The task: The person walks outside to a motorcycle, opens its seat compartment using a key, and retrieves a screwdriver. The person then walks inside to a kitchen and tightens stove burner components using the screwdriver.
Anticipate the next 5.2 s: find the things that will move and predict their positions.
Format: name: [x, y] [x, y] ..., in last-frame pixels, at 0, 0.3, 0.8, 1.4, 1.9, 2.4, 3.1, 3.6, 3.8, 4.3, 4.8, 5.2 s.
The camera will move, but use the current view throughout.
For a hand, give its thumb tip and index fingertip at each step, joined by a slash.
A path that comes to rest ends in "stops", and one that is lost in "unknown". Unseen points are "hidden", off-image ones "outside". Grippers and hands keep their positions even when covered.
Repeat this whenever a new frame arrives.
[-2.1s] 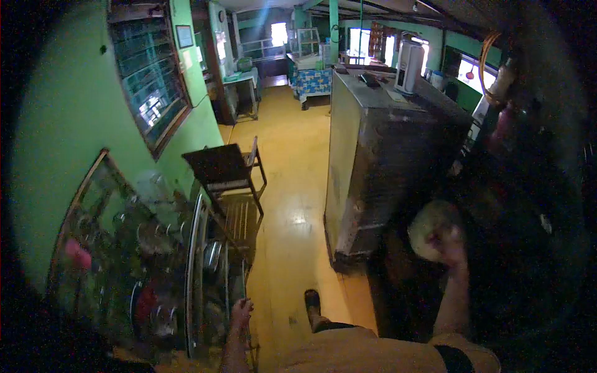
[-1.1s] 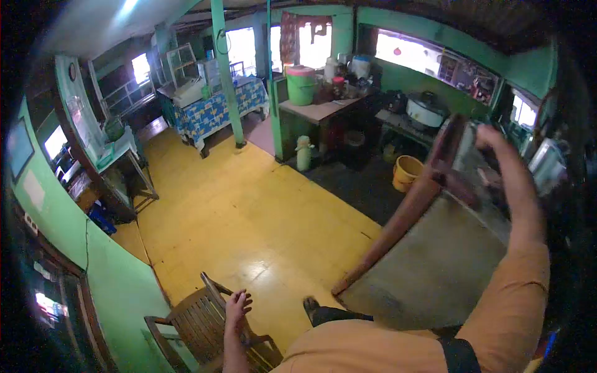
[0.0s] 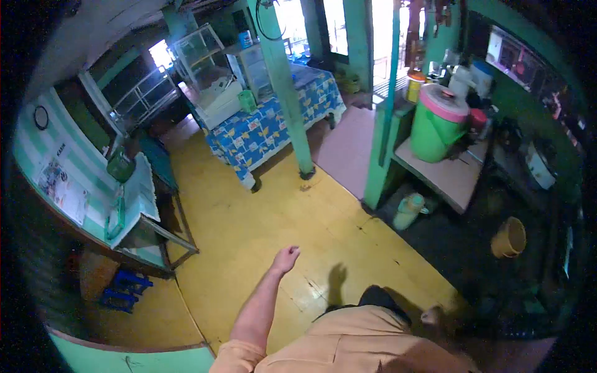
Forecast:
motorcycle key with black head: hidden hidden [335, 124] [374, 88] [393, 72] [402, 71] [411, 71] [422, 94] [429, 97] [439, 84] [448, 80] [453, 77]
left hand: [299, 250]/[298, 249] [284, 214]/[282, 217] [283, 192]/[282, 196] [320, 104]/[320, 106] [345, 84]/[344, 87] [355, 63]/[355, 65] [382, 80]/[381, 82] [384, 74]/[384, 75] [389, 75]/[388, 75] [415, 71]/[415, 71] [427, 65]/[427, 65] [419, 67]/[418, 67]
right hand: [434, 299]/[433, 296] [405, 246]/[404, 245] [335, 124]/[337, 122] [384, 133]/[386, 136] [394, 73]/[394, 73] [398, 81]/[398, 81] [411, 71]/[410, 72] [421, 93]/[421, 94] [427, 96]/[427, 97] [438, 84]/[437, 85] [437, 90]/[437, 91] [452, 77]/[452, 78]

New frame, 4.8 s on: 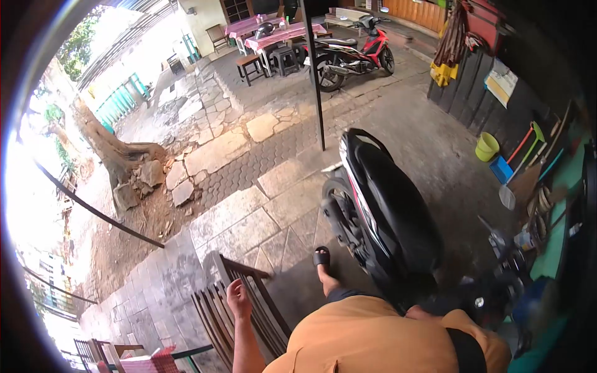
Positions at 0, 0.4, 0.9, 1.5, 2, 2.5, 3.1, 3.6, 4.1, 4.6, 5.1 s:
motorcycle key with black head: [379, 238] [325, 167] [311, 146] [307, 91] [340, 71] [368, 33] [372, 30] [374, 33] [372, 33] [372, 32] hidden
black motorcycle seat: [339, 42] [339, 42] [339, 42] [339, 42] [339, 42] [339, 42] [339, 42] [339, 42] [339, 42] [334, 52] [332, 26]
left hand: [242, 286]/[239, 281] [212, 285]/[209, 287] [216, 148]/[214, 150] [250, 106]/[251, 108] [302, 35]/[302, 36] [314, 37]/[310, 39] [309, 38]/[308, 42] [323, 41]/[322, 46] [318, 33]/[316, 35] [312, 41]/[307, 43] [322, 11]/[319, 11]
right hand: [404, 320]/[406, 319] [327, 171]/[327, 173] [310, 147]/[311, 150] [306, 90]/[306, 93] [339, 71]/[338, 72] [369, 33]/[368, 33] [372, 31]/[371, 31] [374, 33]/[373, 33] [375, 33]/[373, 32] [374, 32]/[372, 32] [369, 34]/[369, 36]

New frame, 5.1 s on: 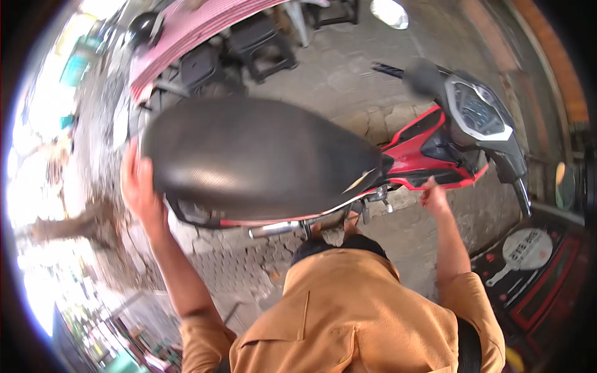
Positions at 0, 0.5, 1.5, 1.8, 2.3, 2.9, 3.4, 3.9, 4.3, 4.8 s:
black motorcycle seat: [257, 157] [436, 127] [265, 133] [273, 170] [270, 150] [270, 150] hidden hidden hidden hidden
blue-handled screwdriver: hidden hidden [330, 236] [423, 255] [495, 286] [545, 267] [564, 201] [568, 167] [574, 116] hidden
left hand: [149, 159]/[141, 141] [523, 90]/[505, 13] [167, 163]/[158, 129] [183, 205]/[176, 196] [464, 276]/[467, 266] [545, 239]/[544, 242] [530, 145]/[527, 146] [537, 117]/[536, 118] [541, 87]/[540, 88] unknown
right hand: [431, 177]/[423, 188] [324, 188]/[324, 183] [334, 234]/[329, 229] [446, 255]/[434, 249] [504, 287]/[503, 284] [549, 274]/[551, 266] [513, 249]/[509, 255] [569, 166]/[567, 166] [574, 118]/[573, 118] [572, 114]/[571, 114]

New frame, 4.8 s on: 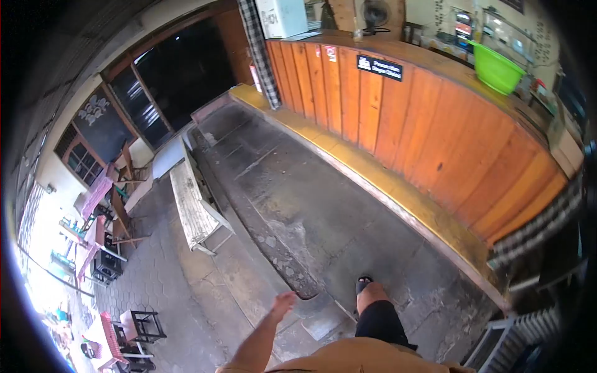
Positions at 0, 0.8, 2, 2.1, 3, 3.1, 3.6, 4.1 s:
blue-handled screwdriver: [368, 286] [291, 120] [230, 44] [232, 44] [253, 32] [255, 33] [282, 32] [302, 27]
left hand: [292, 297]/[293, 296] [235, 225]/[237, 228] [206, 101]/[205, 103] [206, 88]/[206, 90] [217, 58]/[217, 60] [222, 55]/[222, 56] [265, 33]/[266, 34] [294, 30]/[294, 31]
right hand: [415, 358]/[413, 359] [298, 117]/[297, 119] [230, 44]/[229, 46] [231, 44]/[232, 46] [250, 32]/[253, 33] [252, 34]/[254, 35] [280, 32]/[282, 33] [301, 27]/[302, 28]

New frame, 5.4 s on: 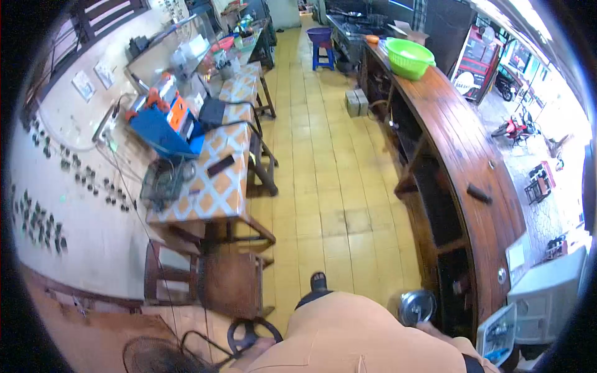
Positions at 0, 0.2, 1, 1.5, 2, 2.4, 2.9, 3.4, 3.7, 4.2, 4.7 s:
blue-handled screwdriver: hidden hidden [338, 80] [332, 72] [311, 31] [311, 25] [314, 9] [329, 5] [342, 4] stops
left hand: [275, 333]/[277, 335] [274, 248]/[274, 248] [273, 125]/[273, 127] [278, 50]/[278, 51] [271, 49]/[271, 51] [277, 24]/[278, 25] [283, 26]/[282, 26] [317, 11]/[318, 13] [335, 11]/[335, 13] stops
right hand: [414, 324]/[415, 326] [395, 285]/[400, 287] [338, 81]/[339, 84] [332, 71]/[333, 73] [311, 30]/[312, 33] [310, 24]/[311, 26] [314, 9]/[316, 9] [327, 5]/[329, 5] [341, 4]/[343, 4] stops

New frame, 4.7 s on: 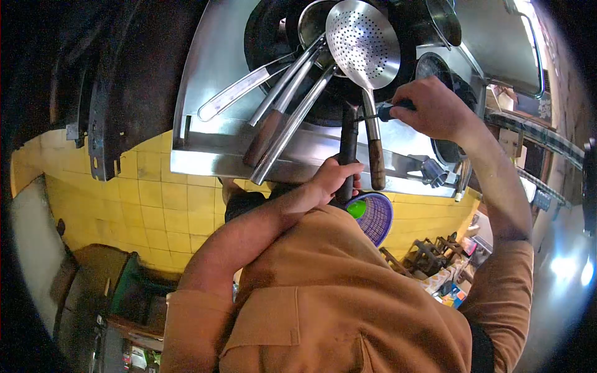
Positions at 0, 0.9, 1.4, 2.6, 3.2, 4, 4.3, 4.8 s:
blue-handled screwdriver: [383, 113] [370, 115] [369, 112] [365, 115] [404, 118] [401, 158] [408, 140] [388, 124]
right hand: [397, 110]/[400, 104] [398, 125]/[396, 118] [389, 119]/[391, 110] [382, 119]/[388, 114] [413, 135]/[416, 134] [395, 169]/[405, 165] [416, 150]/[417, 146] [410, 129]/[408, 126]

